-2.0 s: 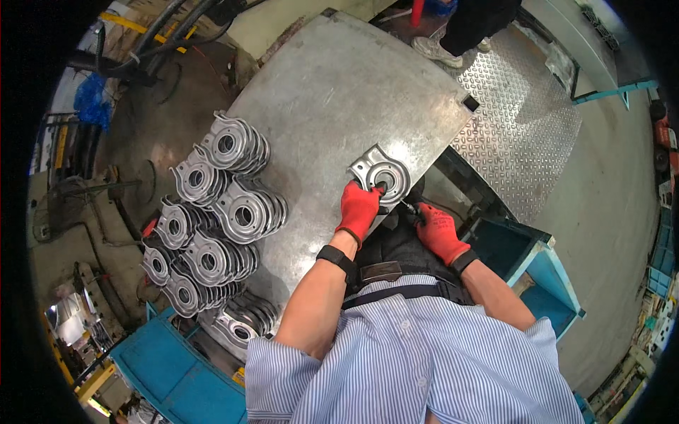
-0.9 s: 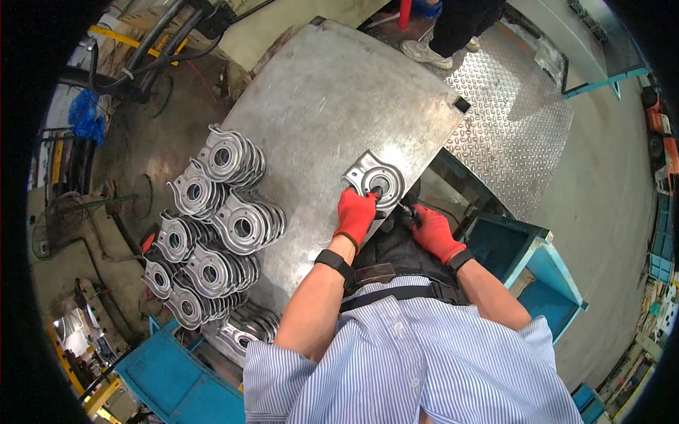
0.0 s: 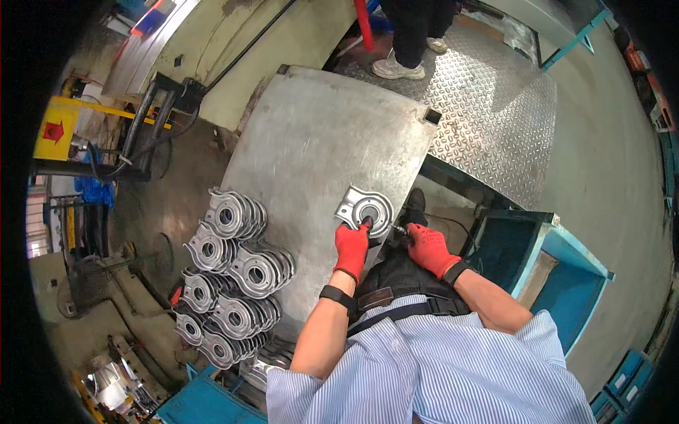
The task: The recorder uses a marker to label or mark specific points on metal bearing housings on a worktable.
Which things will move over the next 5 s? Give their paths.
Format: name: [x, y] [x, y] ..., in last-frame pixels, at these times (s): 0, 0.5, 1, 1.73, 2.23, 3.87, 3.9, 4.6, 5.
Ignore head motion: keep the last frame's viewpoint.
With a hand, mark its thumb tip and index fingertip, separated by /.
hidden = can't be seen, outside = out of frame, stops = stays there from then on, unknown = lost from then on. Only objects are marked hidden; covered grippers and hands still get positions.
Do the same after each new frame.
stamped metal bearing housing: [366, 212] [366, 214] [337, 297] [303, 330] stops
stamped metal bearing housing: hidden hidden hidden hidden hidden [253, 60] [274, 77] [377, 163] [382, 161]
dark pen-shaped marking tool: [403, 233] [406, 230] [421, 232] [418, 233] [459, 197] [480, 186] [482, 186] [473, 194] [479, 199]
left hand: [370, 223]/[365, 226] [373, 224]/[367, 223] [337, 303]/[325, 303] [360, 290]/[333, 271] [322, 98]/[301, 71] [225, 56]/[242, 54] [239, 68]/[258, 66] [382, 177]/[372, 186] [371, 159]/[363, 162]
right hand: [410, 246]/[411, 232] [415, 242]/[415, 225] [426, 239]/[422, 224] [425, 239]/[424, 225] [459, 206]/[463, 197] [480, 191]/[482, 187] [483, 192]/[484, 188] [473, 199]/[474, 189] [479, 202]/[479, 194]

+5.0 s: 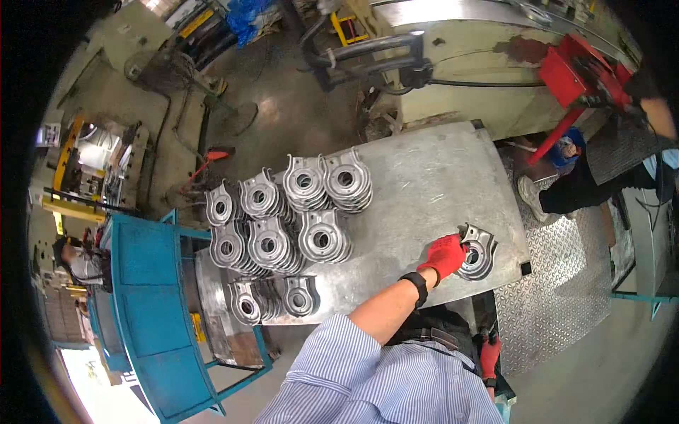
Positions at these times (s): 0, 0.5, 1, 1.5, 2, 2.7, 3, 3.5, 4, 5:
stamped metal bearing housing: [473, 254] [425, 276] [428, 276] [426, 275] [426, 274] [427, 274] [426, 274] [427, 275] [385, 295] [301, 294]
dark pen-shaped marking tool: [492, 335] [452, 324] [439, 310] [437, 310] [436, 309] [437, 308] [435, 308] [440, 310] [455, 320] [446, 320]
left hand: [469, 247]/[462, 241] [428, 282]/[428, 280] [426, 285]/[417, 276] [422, 282]/[414, 278] [423, 284]/[417, 279] [423, 283]/[414, 279] [420, 283]/[411, 279] [426, 284]/[420, 281] [384, 295]/[379, 288] [359, 305]/[346, 284]
right hand: [490, 337]/[496, 332] [450, 332]/[457, 321] [437, 322]/[447, 314] [435, 321]/[444, 312] [434, 320]/[445, 311] [434, 319]/[442, 312] [432, 320]/[443, 311] [435, 321]/[445, 313] [450, 325]/[460, 314] [442, 327]/[451, 317]

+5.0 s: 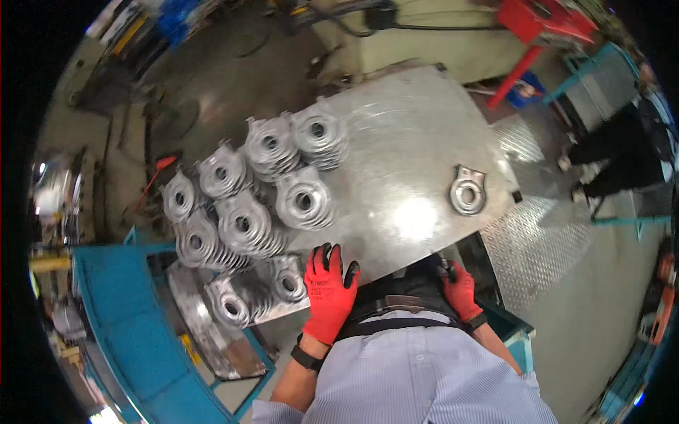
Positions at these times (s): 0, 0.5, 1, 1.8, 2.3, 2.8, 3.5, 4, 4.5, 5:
stamped metal bearing housing: [468, 193] [468, 191] [445, 207] [435, 222] [433, 220] [430, 220] [430, 221] [430, 220] [430, 221] [393, 249]
dark pen-shaped marking tool: [448, 268] [468, 281] [466, 267] [446, 261] [445, 259] [443, 256] [445, 256] [460, 256] [448, 257] [466, 264]
left hand: [360, 269]/[341, 247] [464, 199]/[447, 178] [446, 214]/[431, 204] [433, 230]/[418, 223] [430, 231]/[419, 223] [425, 228]/[413, 222] [427, 228]/[413, 223] [428, 227]/[414, 222] [431, 228]/[418, 223] [391, 247]/[374, 235]
right hand: [446, 276]/[452, 264] [464, 289]/[474, 276] [463, 278]/[471, 267] [447, 274]/[455, 260] [448, 271]/[455, 257] [443, 270]/[452, 260] [445, 270]/[452, 261] [456, 265]/[465, 255] [446, 269]/[454, 257] [463, 265]/[466, 256]

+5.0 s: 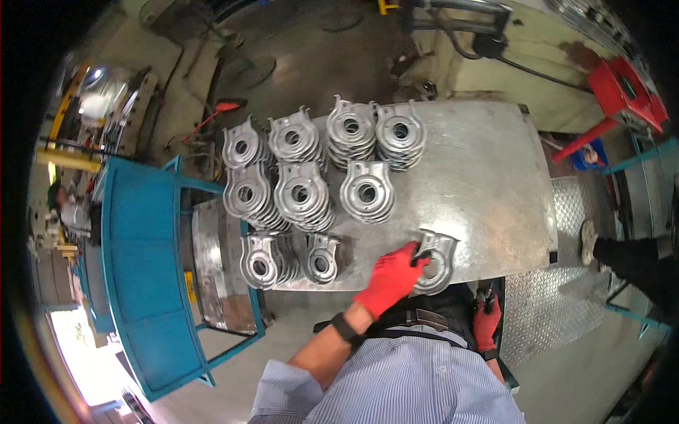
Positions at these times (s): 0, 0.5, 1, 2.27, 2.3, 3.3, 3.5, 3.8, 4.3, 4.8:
stamped metal bearing housing: [432, 264] [328, 270] [339, 263] [367, 264] [367, 264] [358, 263] [358, 262] [359, 262] [350, 261] [326, 266]
dark pen-shaped marking tool: [487, 300] [475, 286] stops
left hand: [430, 261]/[418, 245] [319, 268]/[308, 259] [333, 261]/[322, 252] [360, 272]/[349, 248] [360, 272]/[349, 247] [359, 270]/[341, 253] [359, 270]/[343, 253] [360, 271]/[341, 247] [355, 267]/[332, 259] [330, 271]/[307, 270]
right hand: [484, 300]/[490, 292] [473, 287]/[477, 281] [473, 287]/[478, 277] [474, 285]/[476, 279] [474, 284]/[476, 278] [472, 287]/[478, 278] [471, 287]/[478, 278] [476, 290]/[481, 281] [473, 291]/[478, 282] [472, 285]/[476, 278]

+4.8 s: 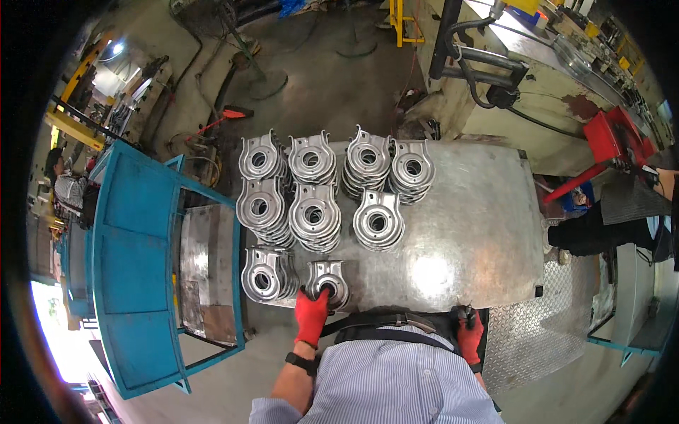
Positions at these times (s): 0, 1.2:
dark pen-shaped marking tool: [468, 316] [476, 278]
left hand: [333, 291]/[308, 287] [446, 317]/[457, 301]
right hand: [464, 315]/[468, 309] [467, 290]/[477, 278]

